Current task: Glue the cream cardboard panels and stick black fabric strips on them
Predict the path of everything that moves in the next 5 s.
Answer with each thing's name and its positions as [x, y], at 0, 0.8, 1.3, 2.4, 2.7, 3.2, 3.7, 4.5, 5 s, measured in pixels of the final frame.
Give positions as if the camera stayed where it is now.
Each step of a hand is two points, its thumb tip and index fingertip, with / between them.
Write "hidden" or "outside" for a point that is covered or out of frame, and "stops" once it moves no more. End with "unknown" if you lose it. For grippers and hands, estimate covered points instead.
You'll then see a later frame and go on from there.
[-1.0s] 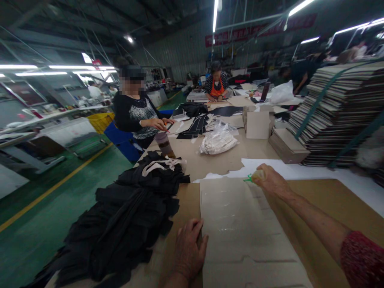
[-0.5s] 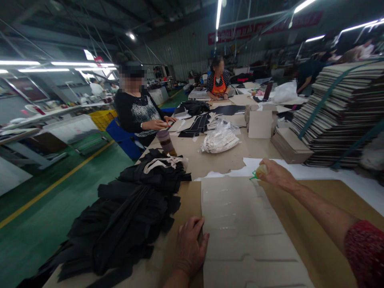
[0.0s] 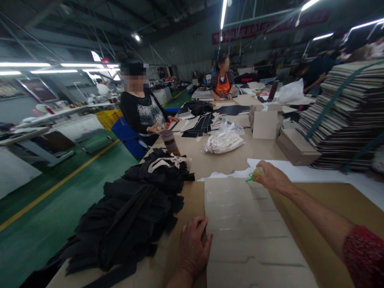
glue bottle with green nozzle: [257, 174] [241, 170] [228, 172] [223, 171] [220, 172] [225, 171] [232, 171] [256, 171] [306, 195]
right hand: [254, 176]/[256, 170] [238, 175]/[238, 168] [228, 175]/[229, 168] [222, 175]/[221, 168] [218, 177]/[219, 170] [223, 175]/[223, 169] [230, 175]/[230, 168] [253, 175]/[255, 169] unknown

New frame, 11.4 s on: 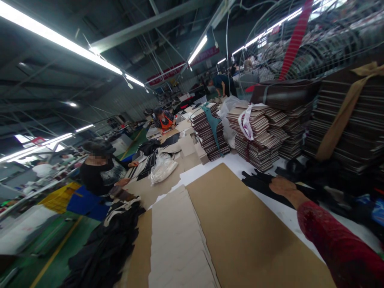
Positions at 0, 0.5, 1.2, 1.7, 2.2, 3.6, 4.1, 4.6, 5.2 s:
bunch of black fabric strips: hidden [253, 167] outside outside outside outside outside outside outside

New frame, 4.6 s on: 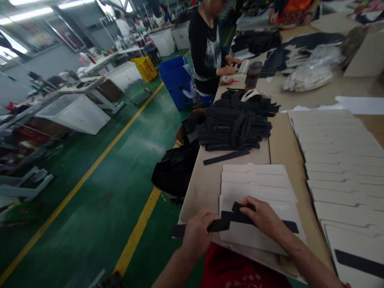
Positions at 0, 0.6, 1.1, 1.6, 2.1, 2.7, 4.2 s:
bunch of black fabric strips: [201, 228] [211, 228] [211, 227] [212, 226] [210, 225] [207, 225] [215, 233]
black fabric strip: [264, 222] [252, 215] [252, 213] [253, 212] [256, 206] [256, 204] [254, 203]
left hand: [211, 225]/[219, 222] [223, 223]/[228, 216] [222, 224]/[226, 206] [222, 224]/[227, 205] [217, 222]/[225, 206] [214, 224]/[224, 205] [228, 222]/[238, 204]
right hand: [242, 208]/[242, 211] [228, 199]/[226, 200] [229, 198]/[228, 199] [229, 197]/[229, 200] [278, 212]/[276, 208] [290, 208]/[296, 208] [274, 219]/[254, 202]

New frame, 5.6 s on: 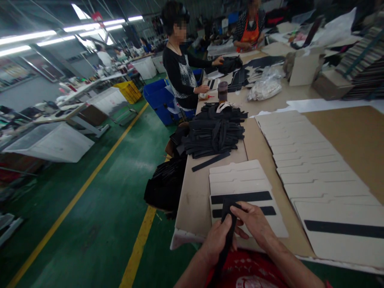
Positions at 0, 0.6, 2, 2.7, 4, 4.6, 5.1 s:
bunch of black fabric strips: [226, 238] [213, 224] [205, 216] [205, 214] [203, 212] [206, 214] [209, 214]
black fabric strip: hidden [237, 217] [240, 188] [240, 188] [239, 182] stops
left hand: [230, 213]/[244, 229] [220, 213]/[227, 226] [215, 203]/[218, 199] [214, 202]/[218, 201] [213, 203]/[217, 197] [215, 202]/[221, 190] [217, 204]/[223, 189]
right hand: [231, 206]/[233, 215] [249, 201]/[249, 203] [221, 186]/[221, 187] [220, 186]/[221, 186] [266, 183]/[266, 182] [259, 188]/[243, 181] [262, 190]/[248, 185]

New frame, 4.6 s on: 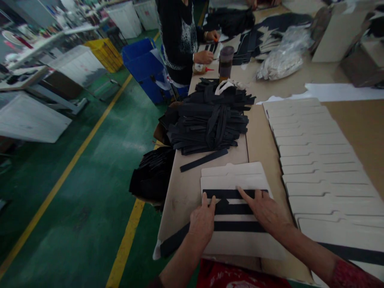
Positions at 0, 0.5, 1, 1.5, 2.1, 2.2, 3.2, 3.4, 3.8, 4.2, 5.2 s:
bunch of black fabric strips: [194, 227] [197, 228] [198, 230] [198, 237] [197, 236] [198, 236] [213, 236] [214, 234] [215, 233] [192, 219] [195, 214]
black fabric strip: [235, 194] [237, 195] [239, 198] [232, 206] stops
black fabric strip: hidden hidden hidden hidden hidden hidden hidden hidden hidden [259, 198] [236, 188]
left hand: [206, 213]/[213, 197] [208, 215]/[216, 196] [207, 219]/[213, 199] [215, 219]/[216, 210] [215, 221]/[216, 207] [214, 220]/[215, 209] [223, 214]/[231, 219] [209, 205]/[226, 215] [216, 207]/[223, 208] [209, 208]/[212, 204] [206, 200]/[207, 191]
right hand: [259, 201]/[240, 189] [262, 203]/[245, 192] [278, 209]/[267, 196] [202, 204]/[201, 197] [200, 201]/[202, 201] [199, 204]/[202, 203] [214, 199]/[222, 206] [218, 198]/[222, 205] [223, 203]/[223, 207] [240, 182]/[237, 181] [210, 181]/[210, 181]

